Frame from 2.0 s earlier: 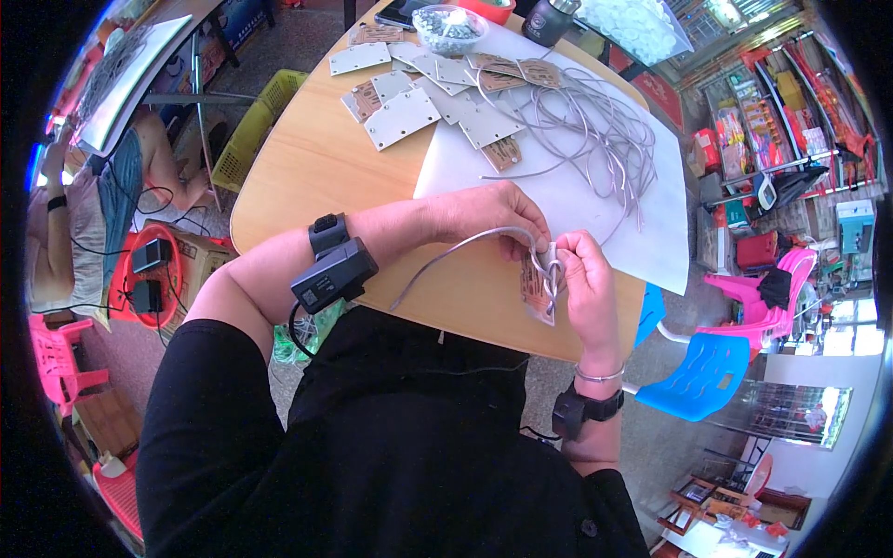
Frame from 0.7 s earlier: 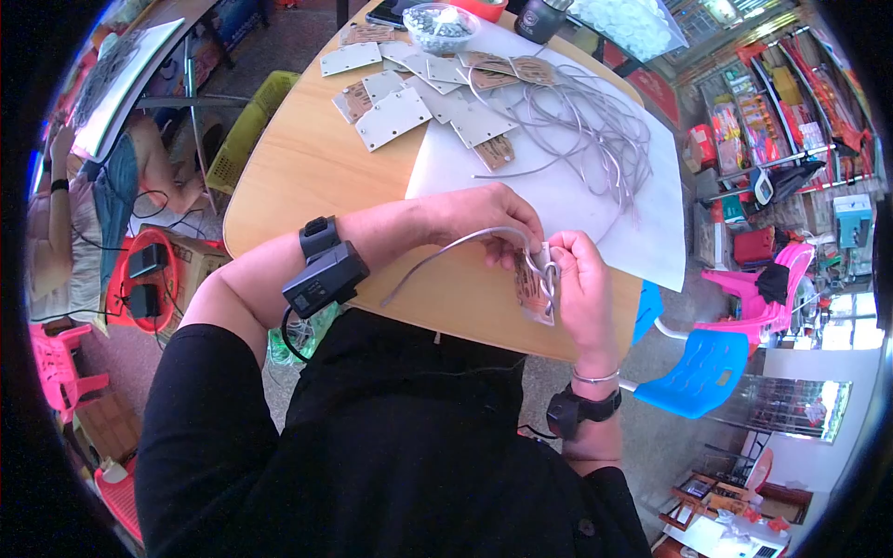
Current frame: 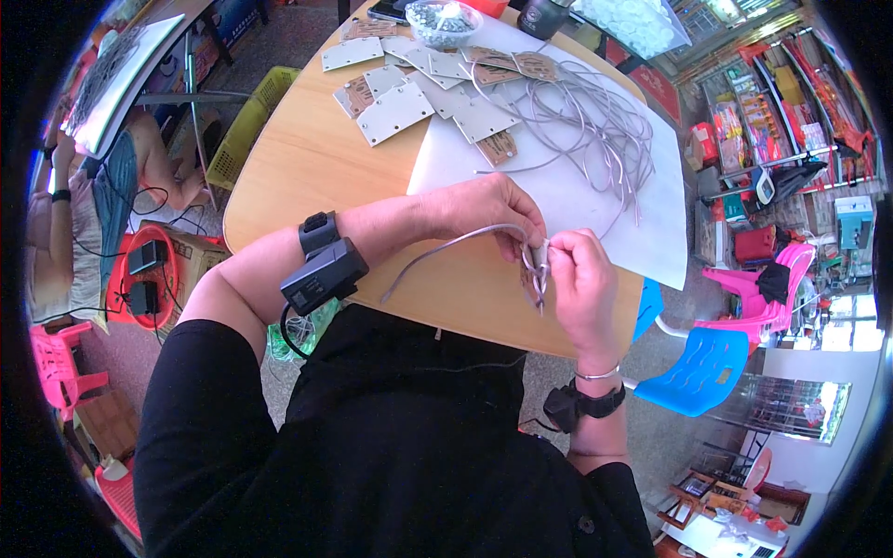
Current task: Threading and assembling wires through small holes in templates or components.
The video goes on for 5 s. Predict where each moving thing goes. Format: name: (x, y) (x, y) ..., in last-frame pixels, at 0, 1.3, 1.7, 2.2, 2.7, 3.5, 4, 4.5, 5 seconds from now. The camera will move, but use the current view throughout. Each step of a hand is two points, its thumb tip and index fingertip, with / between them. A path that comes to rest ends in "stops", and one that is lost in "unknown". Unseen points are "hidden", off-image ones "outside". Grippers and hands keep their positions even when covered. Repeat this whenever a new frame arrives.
brown patterned card with grey cord: (534, 276) (536, 278) (538, 278) (535, 272) (538, 257) (533, 226) (531, 224) (532, 227) (533, 213)
left hand: (538, 239)/(538, 244) (538, 240)/(535, 243) (540, 235)/(539, 240) (535, 239)/(535, 244) (536, 226)/(537, 230) (528, 204)/(528, 207) (522, 200)/(525, 200) (521, 203)/(522, 203) (520, 191)/(520, 190)
right hand: (557, 246)/(560, 246) (555, 245)/(552, 244) (561, 236)/(551, 243) (556, 245)/(554, 248) (556, 231)/(552, 242) (548, 204)/(542, 209) (550, 199)/(549, 195) (547, 204)/(547, 201) (555, 206)/(566, 201)

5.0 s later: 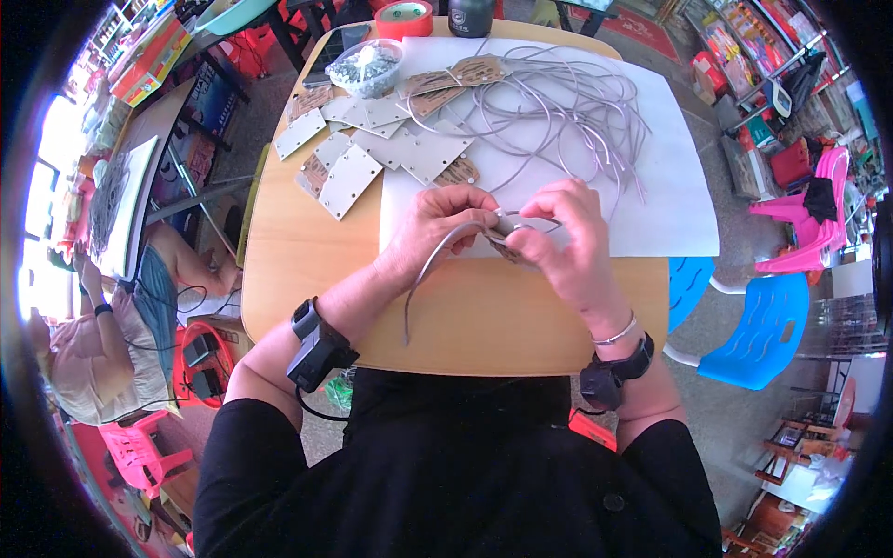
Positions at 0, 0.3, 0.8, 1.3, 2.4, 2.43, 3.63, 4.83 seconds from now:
brown patterned card with grey cord: (505, 239) (506, 240) (506, 243) (499, 239) (527, 236) (527, 235) (518, 243) (521, 239)
left hand: (490, 217)/(491, 215) (490, 218)/(491, 216) (492, 222)/(496, 219) (494, 219)/(498, 221) (504, 207)/(510, 211) (504, 207)/(510, 210) (490, 210)/(495, 215) (489, 207)/(497, 207)
right hand: (521, 227)/(533, 216) (508, 231)/(518, 222) (516, 220)/(516, 222) (515, 228)/(515, 218) (526, 208)/(512, 207) (527, 210)/(512, 207) (515, 213)/(510, 210) (508, 207)/(519, 190)

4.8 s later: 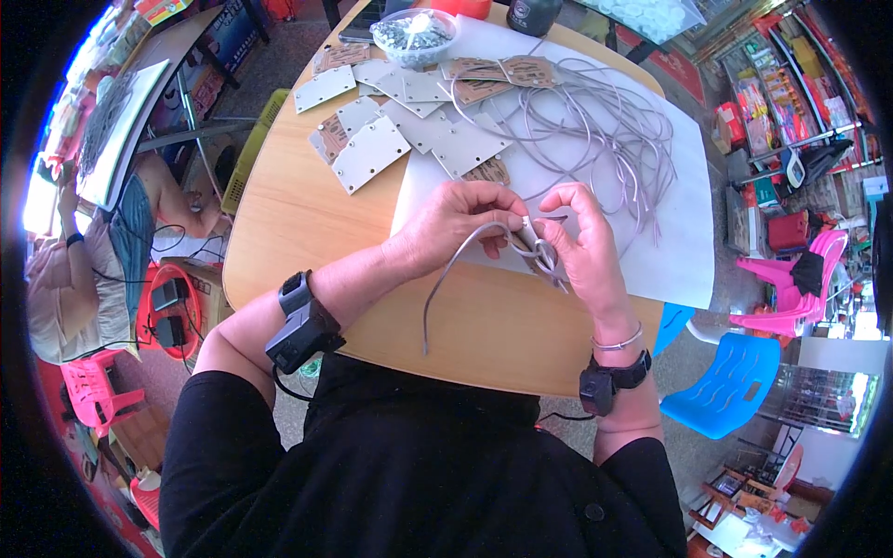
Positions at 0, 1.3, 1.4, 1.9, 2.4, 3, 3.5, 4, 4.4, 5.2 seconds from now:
brown patterned card with grey cord: (540, 257) (526, 249) (525, 251) (517, 249) (511, 272) (508, 286) (542, 252) (562, 316) (523, 330) (517, 329)
left hand: (516, 218)/(522, 218) (517, 219)/(520, 220) (517, 223)/(520, 222) (518, 219)/(519, 222) (516, 232)/(518, 235) (517, 241)/(513, 243) (514, 208)/(526, 213) (558, 293)/(556, 261) (502, 219)/(497, 229) (491, 276)/(502, 284)
right hand: (535, 223)/(549, 207) (536, 227)/(541, 221) (538, 226)/(542, 221) (542, 230)/(544, 218) (533, 246)/(540, 240) (621, 243)/(611, 238) (590, 271)/(580, 264) (570, 327)/(581, 331) (533, 359)/(546, 370) (527, 350)/(543, 354)

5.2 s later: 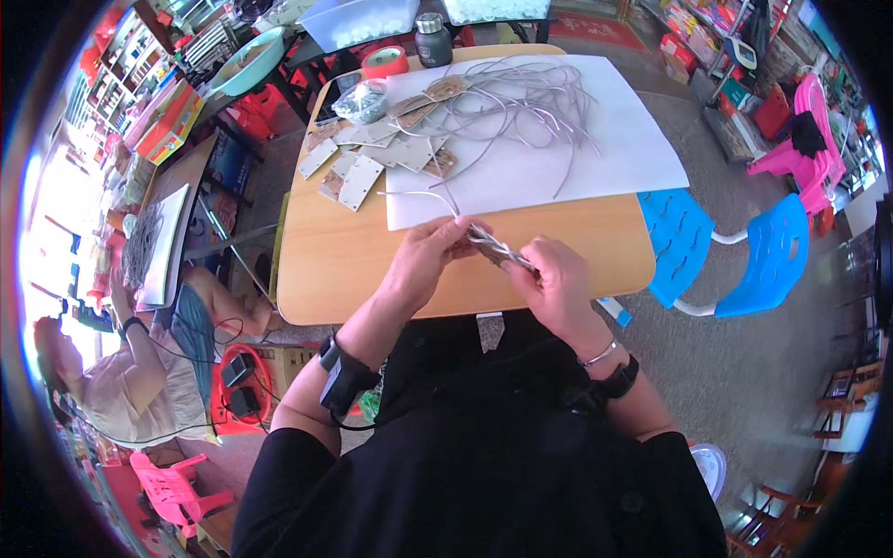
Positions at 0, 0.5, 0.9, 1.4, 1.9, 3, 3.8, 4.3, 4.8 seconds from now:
brown patterned card with grey cord: (500, 251) (498, 238) (495, 232) (500, 229) (492, 222) (440, 297) (455, 291) (477, 265) (448, 257)
left hand: (460, 218)/(478, 227) (471, 192)/(485, 206) (464, 195)/(478, 205) (458, 182)/(474, 191) (463, 176)/(481, 187) (471, 255)/(476, 271) (484, 256)/(489, 259) (504, 246)/(502, 237) (467, 209)/(484, 227)
right hand: (513, 262)/(528, 261) (499, 271)/(513, 269) (509, 257)/(526, 242) (507, 251)/(526, 240) (510, 250)/(523, 255) (531, 218)/(523, 235) (535, 209)/(531, 207) (516, 222)/(514, 217) (559, 200)/(556, 197)

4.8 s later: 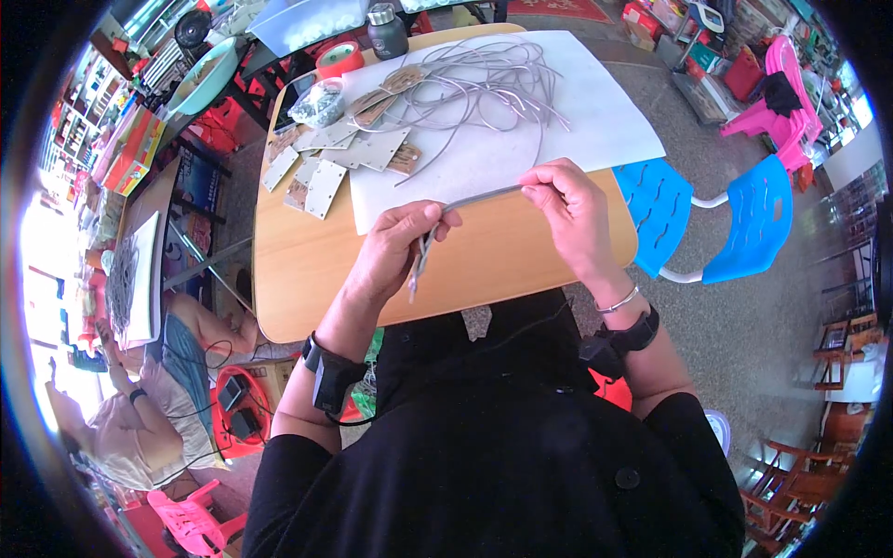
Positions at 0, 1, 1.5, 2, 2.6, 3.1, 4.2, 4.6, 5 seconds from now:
brown patterned card with grey cord: (421, 258) (444, 277) (440, 243) (455, 257) (447, 269) (459, 251) (472, 247) (455, 249) (460, 244)
left hand: (435, 206)/(455, 222) (467, 230)/(477, 242) (454, 205)/(462, 205) (477, 233)/(475, 232) (468, 225)/(469, 223) (467, 217)/(469, 218) (472, 200)/(479, 198) (476, 198)/(476, 206) (474, 191)/(475, 198)
right hand: (531, 186)/(527, 183) (494, 217)/(487, 212) (479, 243)/(467, 226) (485, 222)/(482, 216) (486, 213)/(484, 213) (482, 225)/(479, 218) (489, 211)/(492, 201) (501, 199)/(500, 203) (504, 185)/(493, 194)

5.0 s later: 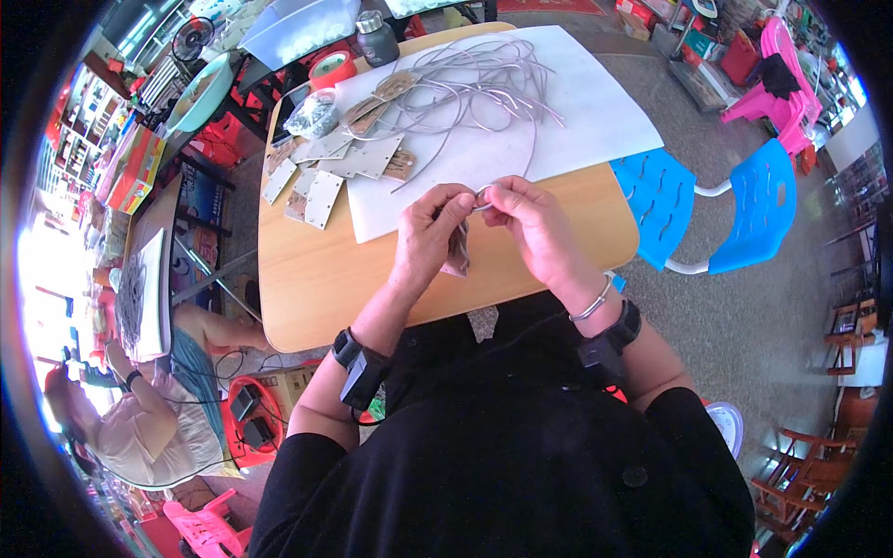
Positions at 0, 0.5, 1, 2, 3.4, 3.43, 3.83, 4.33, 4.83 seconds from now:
brown patterned card with grey cord: (456, 247) (442, 256) (470, 264) (465, 234) (458, 244) (458, 245) (449, 244) (455, 239) (437, 237)
left hand: (467, 194)/(470, 201) (456, 198)/(466, 215) (482, 212)/(495, 236) (431, 196)/(451, 190) (431, 208)/(449, 207) (432, 208)/(449, 207) (419, 206)/(435, 202) (437, 215)/(443, 207) (417, 213)/(421, 199)
right hand: (495, 186)/(486, 196) (501, 173)/(512, 187) (498, 100)/(504, 129) (478, 218)/(480, 215) (464, 235)/(466, 236) (463, 237)/(465, 237) (464, 240)/(471, 244) (473, 234)/(475, 232) (512, 212)/(500, 218)

